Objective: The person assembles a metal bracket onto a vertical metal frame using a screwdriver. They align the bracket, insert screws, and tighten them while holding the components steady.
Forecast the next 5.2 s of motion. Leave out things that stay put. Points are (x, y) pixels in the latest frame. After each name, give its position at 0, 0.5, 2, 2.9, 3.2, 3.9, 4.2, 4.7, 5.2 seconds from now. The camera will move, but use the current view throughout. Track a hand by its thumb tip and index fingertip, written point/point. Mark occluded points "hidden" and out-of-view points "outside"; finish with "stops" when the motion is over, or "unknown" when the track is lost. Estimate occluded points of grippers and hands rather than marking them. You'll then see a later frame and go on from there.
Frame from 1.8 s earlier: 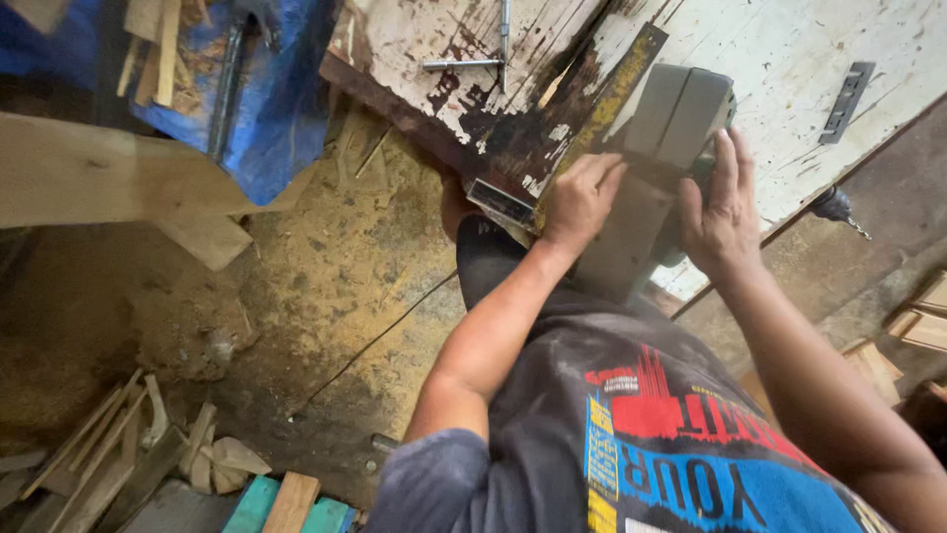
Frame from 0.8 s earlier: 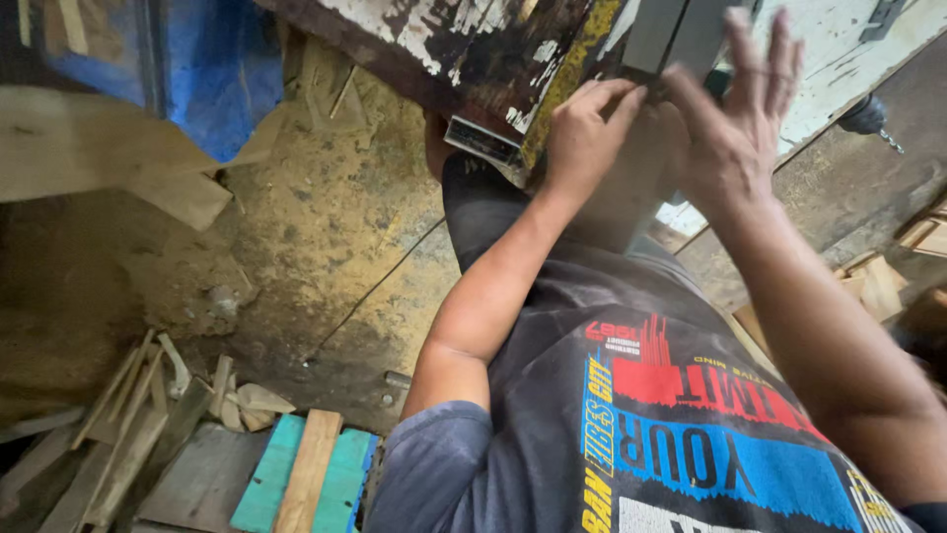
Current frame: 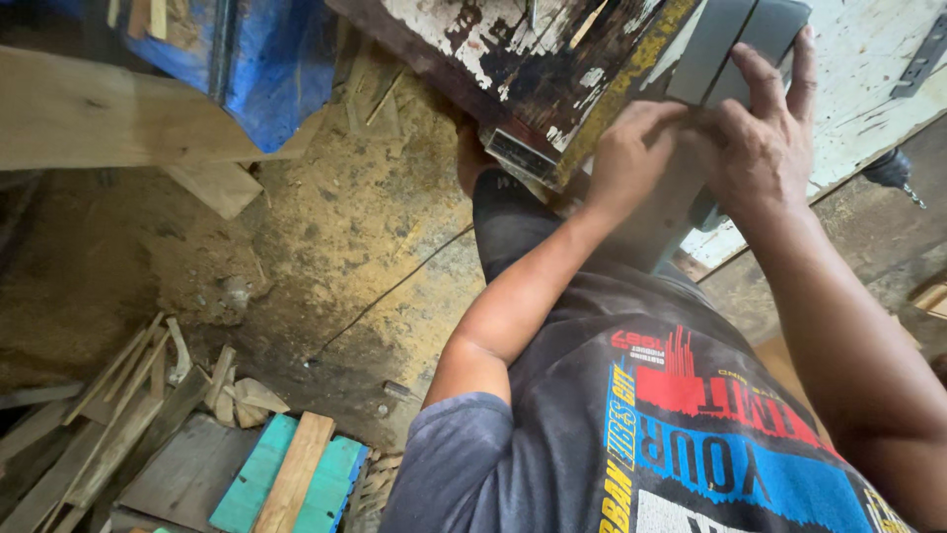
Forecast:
teal and grey electric planer: (698, 121) (698, 131) (695, 163) (713, 159) (701, 156) (707, 158) (702, 156) (726, 153) (705, 143)
left hand: (676, 128)/(685, 105) (670, 122)/(659, 106) (670, 132)/(661, 129) (693, 134)/(694, 120) (680, 129)/(673, 122) (685, 134)/(683, 121) (680, 132)/(674, 121) (764, 103)/(780, 82) outside
right hand: (695, 140)/(702, 124) (700, 156)/(685, 131) (713, 150)/(710, 144) (712, 145)/(724, 133) (721, 137)/(721, 131) (719, 139)/(722, 134) (720, 139)/(717, 142) (731, 138)/(715, 104) (711, 136)/(693, 117)

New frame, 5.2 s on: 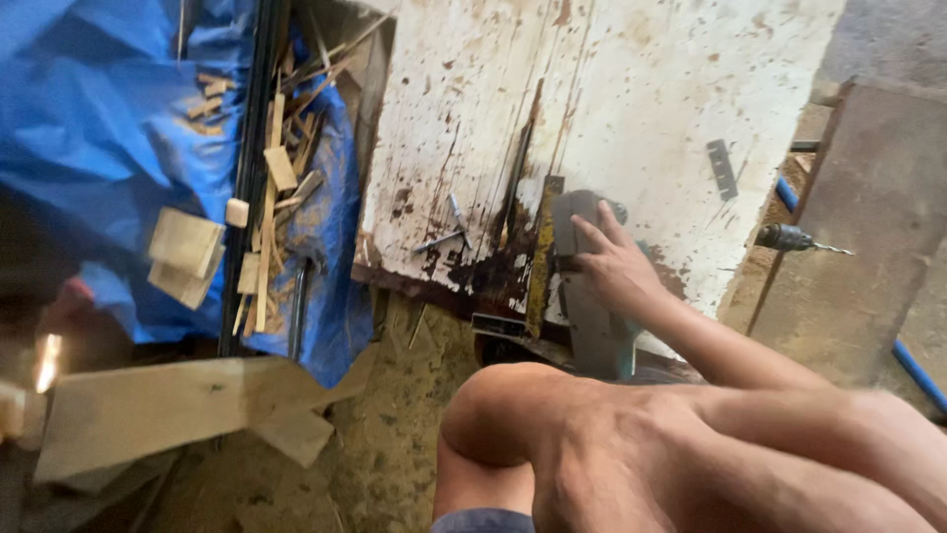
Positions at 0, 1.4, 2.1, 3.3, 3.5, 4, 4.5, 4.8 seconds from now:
left hand: (654, 483)/(655, 347) (572, 259)/(568, 257) (570, 259)/(563, 255) stops
right hand: (589, 273)/(573, 267) (585, 262)/(590, 258) stops

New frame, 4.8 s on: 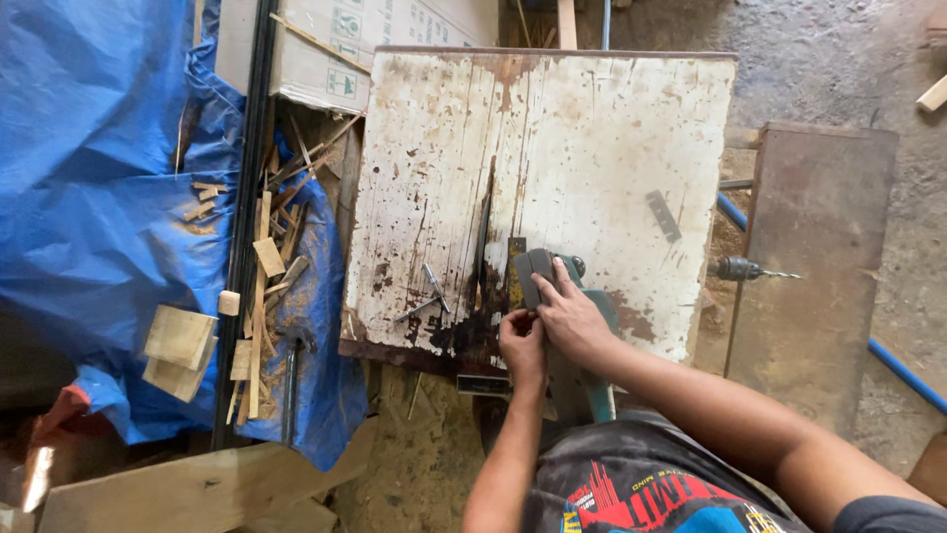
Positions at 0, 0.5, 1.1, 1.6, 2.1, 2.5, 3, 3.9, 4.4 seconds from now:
right hand: (551, 322)/(552, 309) (550, 324)/(551, 314) (570, 319)/(575, 298) stops

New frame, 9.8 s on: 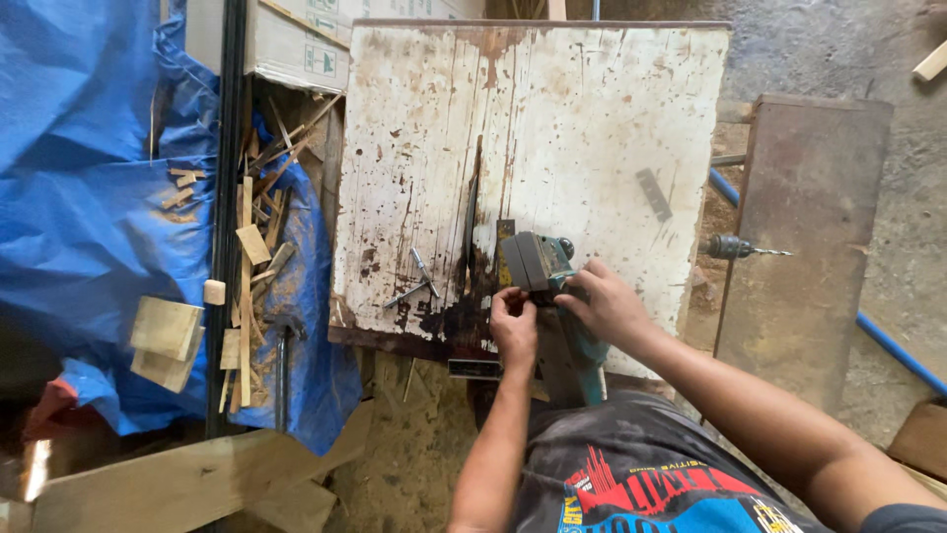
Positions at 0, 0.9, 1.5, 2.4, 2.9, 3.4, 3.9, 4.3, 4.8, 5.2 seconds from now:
teal and grey electric planer: (550, 305) (550, 304) (550, 303) (529, 308) (533, 308) (537, 310) (534, 305) (533, 305) (541, 308) (546, 312)
silver T-handle socket wrench: (422, 283) (422, 283) (422, 283) (422, 283) (422, 283) (430, 286) (497, 323) (514, 329) (532, 335) (530, 326)
left hand: (531, 298)/(520, 289) (532, 294)/(522, 291) (539, 294)/(530, 287) (429, 308)/(423, 301) (409, 306)/(405, 290) (418, 293)/(417, 289) (503, 335)/(501, 336) (498, 327)/(512, 340) (509, 320)/(543, 328) (530, 317)/(522, 320)

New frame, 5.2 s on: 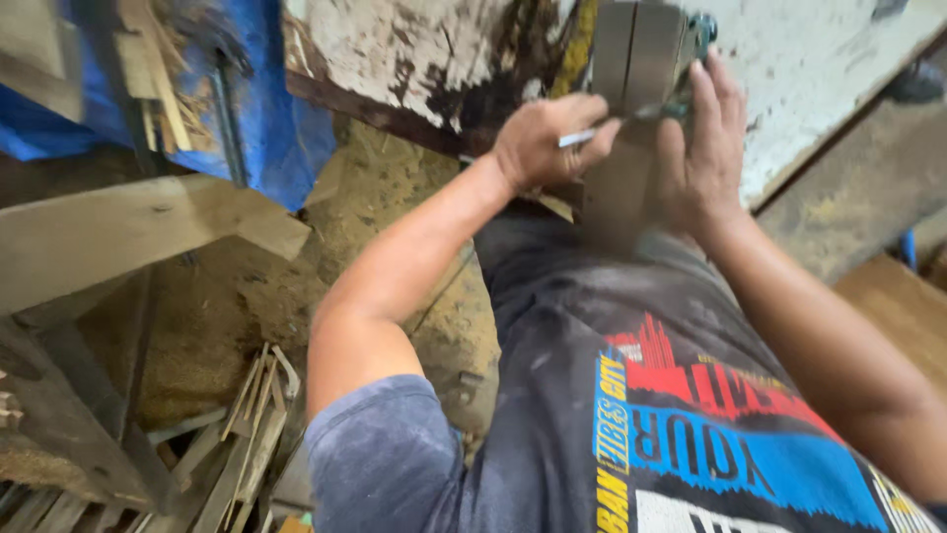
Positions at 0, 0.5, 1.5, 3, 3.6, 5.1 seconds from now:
teal and grey electric planer: (633, 124) (637, 106) (648, 102) (650, 97) (646, 97) (695, 63)
silver T-handle socket wrench: (589, 133) (581, 134) (597, 142) (580, 129) (580, 141) (474, 5)
left hand: (609, 127)/(590, 126) (583, 112)/(609, 138) (613, 111)/(624, 143) (584, 104)/(604, 134) (589, 100)/(610, 141) (451, 222)/(448, 220)
right hand: (670, 125)/(698, 70) (676, 98)/(715, 40) (684, 97)/(713, 36) (688, 93)/(718, 27) (686, 93)/(716, 30) (766, 77)/(787, 38)

